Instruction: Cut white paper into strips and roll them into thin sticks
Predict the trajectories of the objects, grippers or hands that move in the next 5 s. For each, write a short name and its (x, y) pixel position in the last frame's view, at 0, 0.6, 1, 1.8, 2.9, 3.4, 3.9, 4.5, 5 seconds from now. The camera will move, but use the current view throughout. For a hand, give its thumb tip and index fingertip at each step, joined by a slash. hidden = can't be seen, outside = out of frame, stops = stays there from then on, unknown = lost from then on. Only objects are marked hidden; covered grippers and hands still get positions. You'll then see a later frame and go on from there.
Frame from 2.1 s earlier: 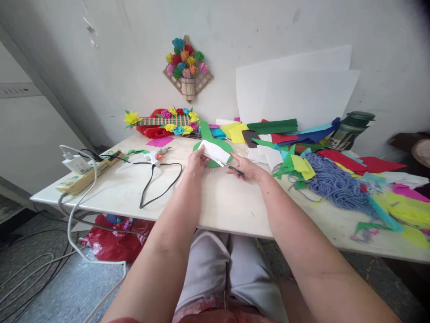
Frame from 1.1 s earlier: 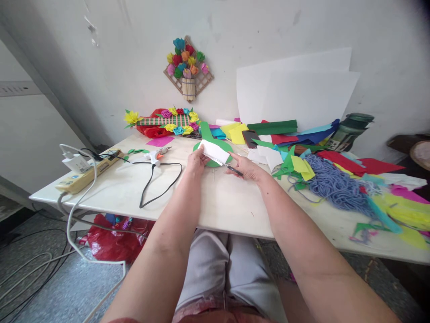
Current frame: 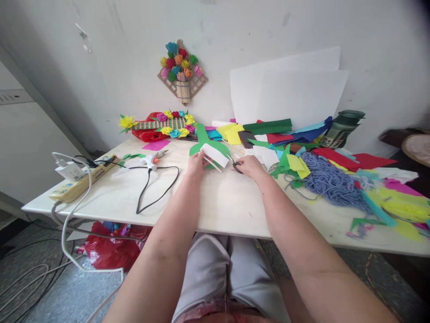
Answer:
white paper piece: (215, 154) (219, 158) (224, 151) (223, 165) stops
thin white paper strip: (212, 164) (206, 159) (213, 155) (217, 157) stops
left hand: (203, 149)/(206, 150) (195, 147)/(198, 147) (198, 141)/(203, 140) (210, 143)/(217, 144) (213, 146)/(216, 150) (216, 148)/(216, 156) (212, 146)/(216, 153) (207, 144)/(213, 153) (219, 150)/(217, 157)
right hand: (232, 168)/(235, 166) (233, 163)/(232, 161) (224, 160)/(223, 152) (221, 160)/(223, 166) (225, 160)/(225, 163) (222, 161)/(224, 165) (223, 160)/(222, 164) (221, 162)/(222, 165) (224, 156)/(223, 162)

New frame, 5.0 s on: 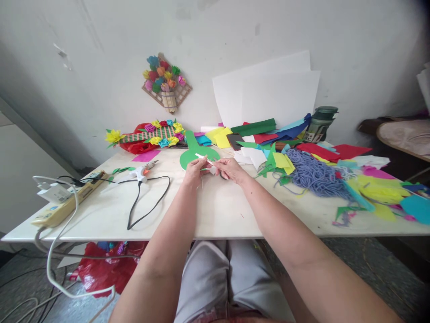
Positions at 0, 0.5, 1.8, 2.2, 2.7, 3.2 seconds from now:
left hand: (207, 156)/(207, 162) (205, 155)/(205, 161) (206, 155)/(205, 161) (199, 153)/(200, 159) (200, 153)/(200, 160) (213, 159)/(209, 166)

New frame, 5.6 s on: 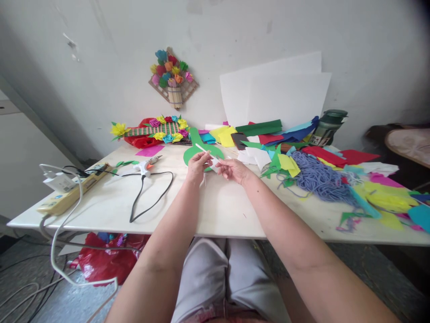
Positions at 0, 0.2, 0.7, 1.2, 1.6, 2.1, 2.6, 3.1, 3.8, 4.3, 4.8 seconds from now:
thin white paper strip: (208, 153) (209, 155) (210, 157) (211, 158) (212, 159) (213, 159) (212, 158) (211, 158) (222, 150) (238, 155) (227, 160)
left hand: (210, 152)/(209, 155) (212, 154)/(209, 159) (209, 152)/(209, 157) (212, 154)/(212, 159) (210, 152)/(212, 159) (213, 153)/(214, 160) (209, 151)/(211, 157) (206, 151)/(207, 156) (195, 149)/(203, 152) stops
right hand: (219, 160)/(216, 166) (217, 160)/(215, 164) (217, 163)/(217, 167) (216, 163)/(217, 167) (217, 163)/(218, 168) (216, 164)/(218, 168) (218, 164)/(220, 167) (219, 165)/(219, 167) (229, 158)/(232, 160) (241, 159)/(242, 159) (230, 161)/(229, 161)

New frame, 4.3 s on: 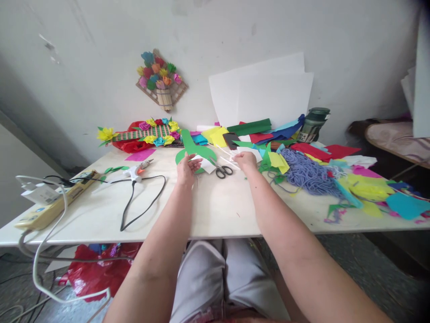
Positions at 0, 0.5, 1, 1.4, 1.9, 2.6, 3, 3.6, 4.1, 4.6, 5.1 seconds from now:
white paper piece: (207, 166) (207, 166) (207, 166) (198, 160) (195, 156) (215, 158) (202, 155) (194, 154) (190, 154) (190, 154) (186, 153)
black-handled scissors: (221, 170) (221, 170) (221, 170) (221, 170) (221, 170) (221, 170) (221, 170) (218, 168) (216, 166) (217, 165) (210, 167)
thin white paper strip: (230, 155) (219, 161) (219, 161) (219, 161) (219, 161) (219, 161) (219, 161) hidden hidden hidden hidden
left hand: (187, 152)/(195, 155) (185, 151)/(194, 156) (181, 153)/(191, 156) (192, 155)/(192, 159) (187, 153)/(184, 154) (209, 163)/(208, 161) (202, 157)/(200, 161) (197, 154)/(194, 160) (195, 154)/(193, 159) stops
right hand: (233, 159)/(234, 159) (222, 162)/(222, 161) (210, 173)/(210, 168) (212, 168)/(209, 161) (213, 166)/(210, 156) (223, 155)/(222, 146) (224, 155)/(224, 150) (223, 171)/(220, 165) (221, 164)/(222, 164) (219, 159)/(221, 164) (212, 162)/(212, 165)

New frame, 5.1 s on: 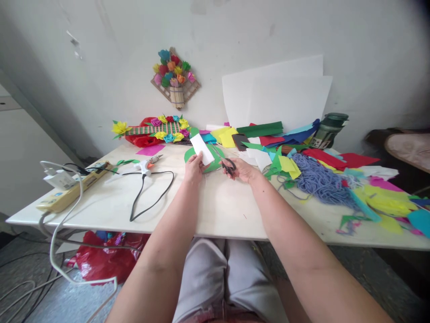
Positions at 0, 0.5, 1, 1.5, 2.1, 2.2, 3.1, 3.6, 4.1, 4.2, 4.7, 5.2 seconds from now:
black-handled scissors: (228, 165) (226, 169) (224, 170) (224, 171) (223, 171) (224, 171) (220, 168) stops
right hand: (221, 161)/(221, 165) (217, 164)/(222, 171) (214, 167)/(221, 173) (213, 169)/(219, 172) stops

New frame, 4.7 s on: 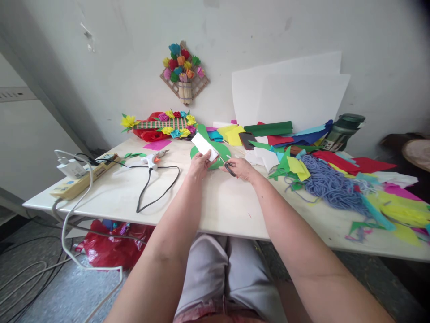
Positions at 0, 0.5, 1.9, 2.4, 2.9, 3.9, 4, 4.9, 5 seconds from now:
right hand: (220, 168)/(225, 170) (220, 169)/(225, 170) (220, 168)/(225, 170) (221, 168)/(224, 169) (221, 168)/(223, 167) (222, 170)/(224, 162) (222, 170)/(224, 160) (222, 169)/(224, 157) (222, 169)/(224, 156)

